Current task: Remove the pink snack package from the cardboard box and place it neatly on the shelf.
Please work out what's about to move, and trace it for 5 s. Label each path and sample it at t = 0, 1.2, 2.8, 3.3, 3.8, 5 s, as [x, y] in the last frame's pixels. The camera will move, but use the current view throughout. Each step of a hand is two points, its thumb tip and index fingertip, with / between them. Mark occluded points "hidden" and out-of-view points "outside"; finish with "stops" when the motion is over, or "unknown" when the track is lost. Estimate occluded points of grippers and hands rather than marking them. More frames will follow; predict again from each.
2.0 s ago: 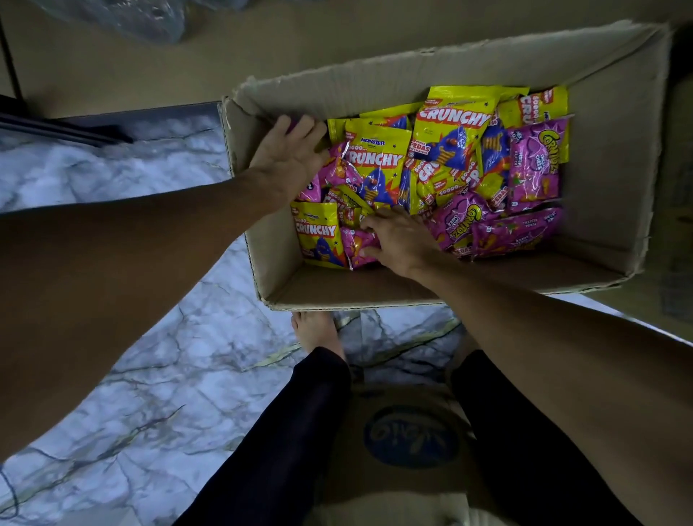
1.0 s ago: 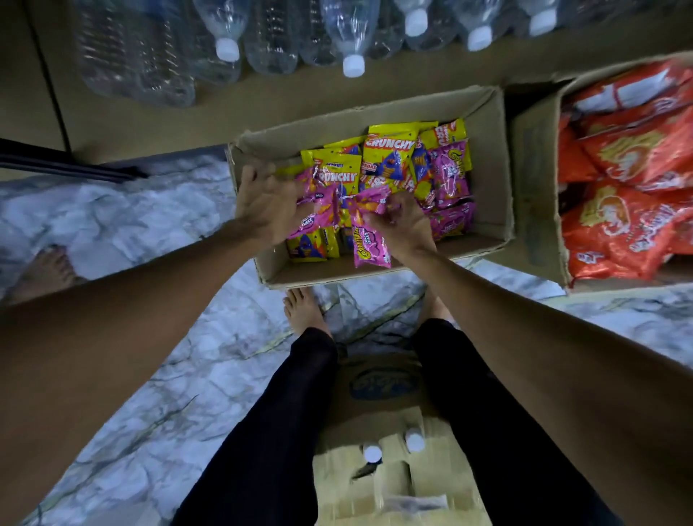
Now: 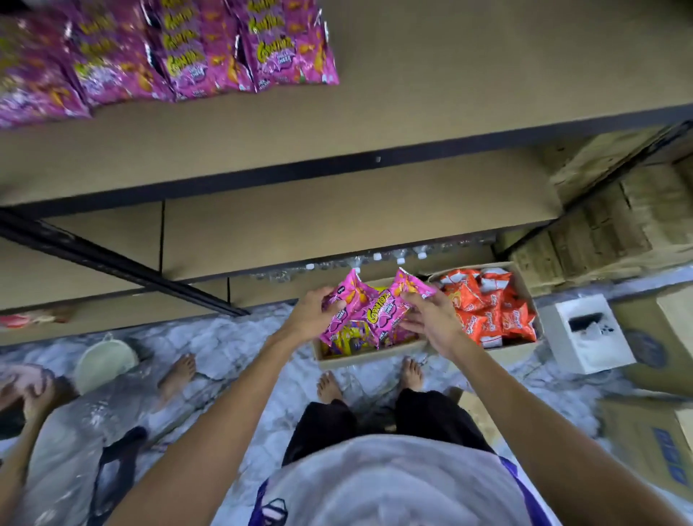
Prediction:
pink snack package: [344, 306] [403, 91] outside outside outside outside
pink snack package: [394, 305] [482, 102] [428, 50] [421, 32] [409, 18] outside
left hand: [343, 304]/[336, 298] [406, 85]/[386, 64] [396, 19]/[390, 16] unknown
right hand: [400, 296]/[411, 285] [484, 96]/[479, 96] [427, 92]/[426, 70] [420, 79]/[418, 52] [411, 56]/[408, 34] outside

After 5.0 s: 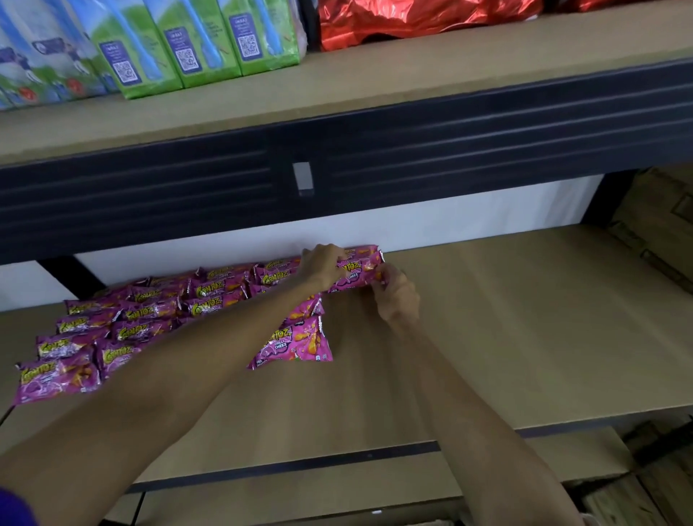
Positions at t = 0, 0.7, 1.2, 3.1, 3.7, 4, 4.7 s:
left hand: [350, 272]/[343, 256] [354, 272]/[347, 250] [355, 351]/[348, 373] outside outside outside outside
right hand: [372, 280]/[374, 273] [376, 291]/[373, 277] [375, 346]/[373, 356] outside outside outside outside

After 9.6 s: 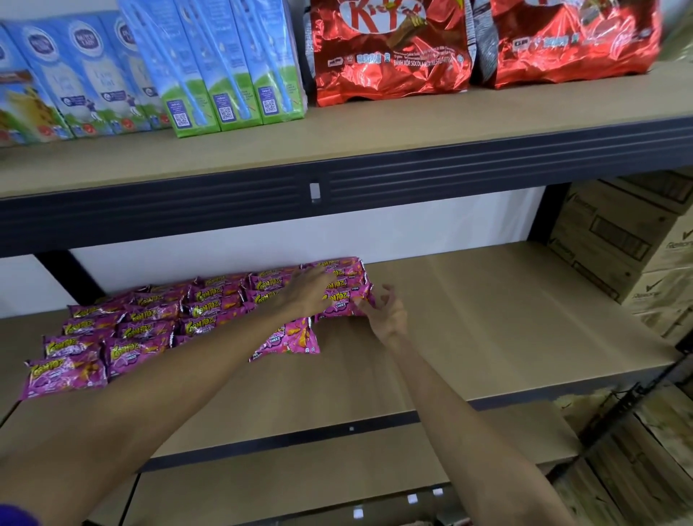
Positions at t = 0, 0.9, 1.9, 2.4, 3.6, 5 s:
left hand: [333, 302]/[333, 281] [367, 475]/[360, 512] outside outside outside outside
right hand: [355, 300]/[376, 290] [383, 467]/[379, 484] outside outside outside outside

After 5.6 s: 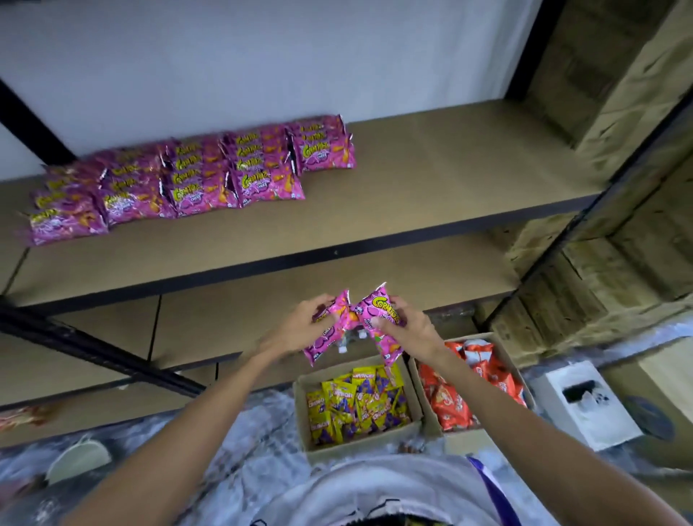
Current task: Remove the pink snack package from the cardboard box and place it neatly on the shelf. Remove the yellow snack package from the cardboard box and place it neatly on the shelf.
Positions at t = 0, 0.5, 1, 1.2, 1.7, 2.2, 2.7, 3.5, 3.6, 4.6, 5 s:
pink snack package: [331, 328] [330, 246] [341, 177] [338, 164] [334, 168] [323, 165] [329, 162] stops
pink snack package: [380, 322] [385, 240] [393, 185] [388, 178] [385, 180] [349, 180] [327, 179] [334, 176] stops
left hand: [341, 317]/[338, 301] [332, 240]/[337, 214] [344, 176]/[348, 149] [340, 163]/[341, 142] [324, 165]/[331, 153] [294, 149]/[304, 136] [317, 176]/[312, 167] [328, 184]/[327, 174] [330, 186]/[327, 172] [315, 303]/[316, 320] [326, 368]/[327, 385]
right hand: [371, 319]/[382, 301] [375, 236]/[379, 221] [382, 185]/[388, 170] [381, 181]/[383, 163] [378, 180]/[383, 167] [344, 184]/[347, 160] [329, 188]/[325, 161] [354, 174]/[361, 170] [353, 174]/[360, 171] [328, 291]/[329, 303] [350, 363]/[359, 379]

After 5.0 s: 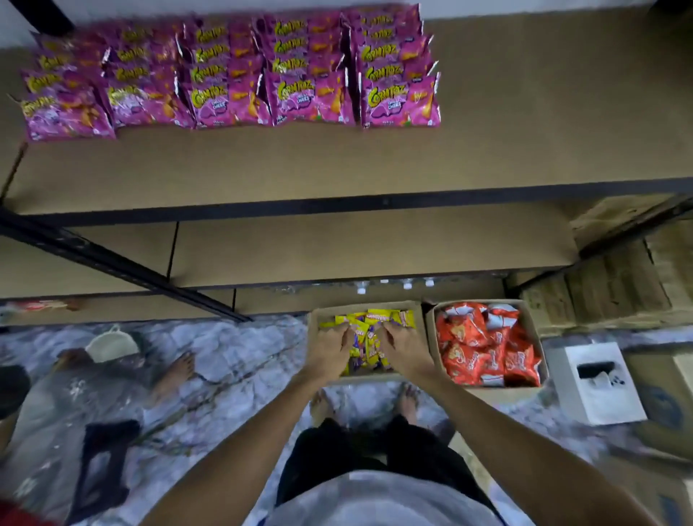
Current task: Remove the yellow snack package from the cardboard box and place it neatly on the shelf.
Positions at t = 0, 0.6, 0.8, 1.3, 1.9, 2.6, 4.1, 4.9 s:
yellow Crunchy snack package: [330, 358] [330, 358] [330, 358] [330, 358] [332, 363] [344, 363] [447, 202] [507, 142]
yellow Crunchy snack package: [354, 335] [354, 335] [354, 335] [354, 335] [352, 334] [382, 348] [573, 200] [602, 138]
left hand: [350, 327]/[349, 344] [358, 349]/[356, 360] [348, 354]/[344, 365] [339, 347]/[333, 336] [313, 388]/[310, 379] [344, 344]/[347, 336] [483, 156]/[478, 163] [546, 90]/[544, 72]
right hand: [377, 326]/[384, 344] [381, 348]/[385, 362] [374, 352]/[380, 363] [362, 341]/[365, 346] [358, 335]/[360, 340] [396, 351]/[394, 355] [599, 191]/[580, 198] [634, 116]/[641, 107]

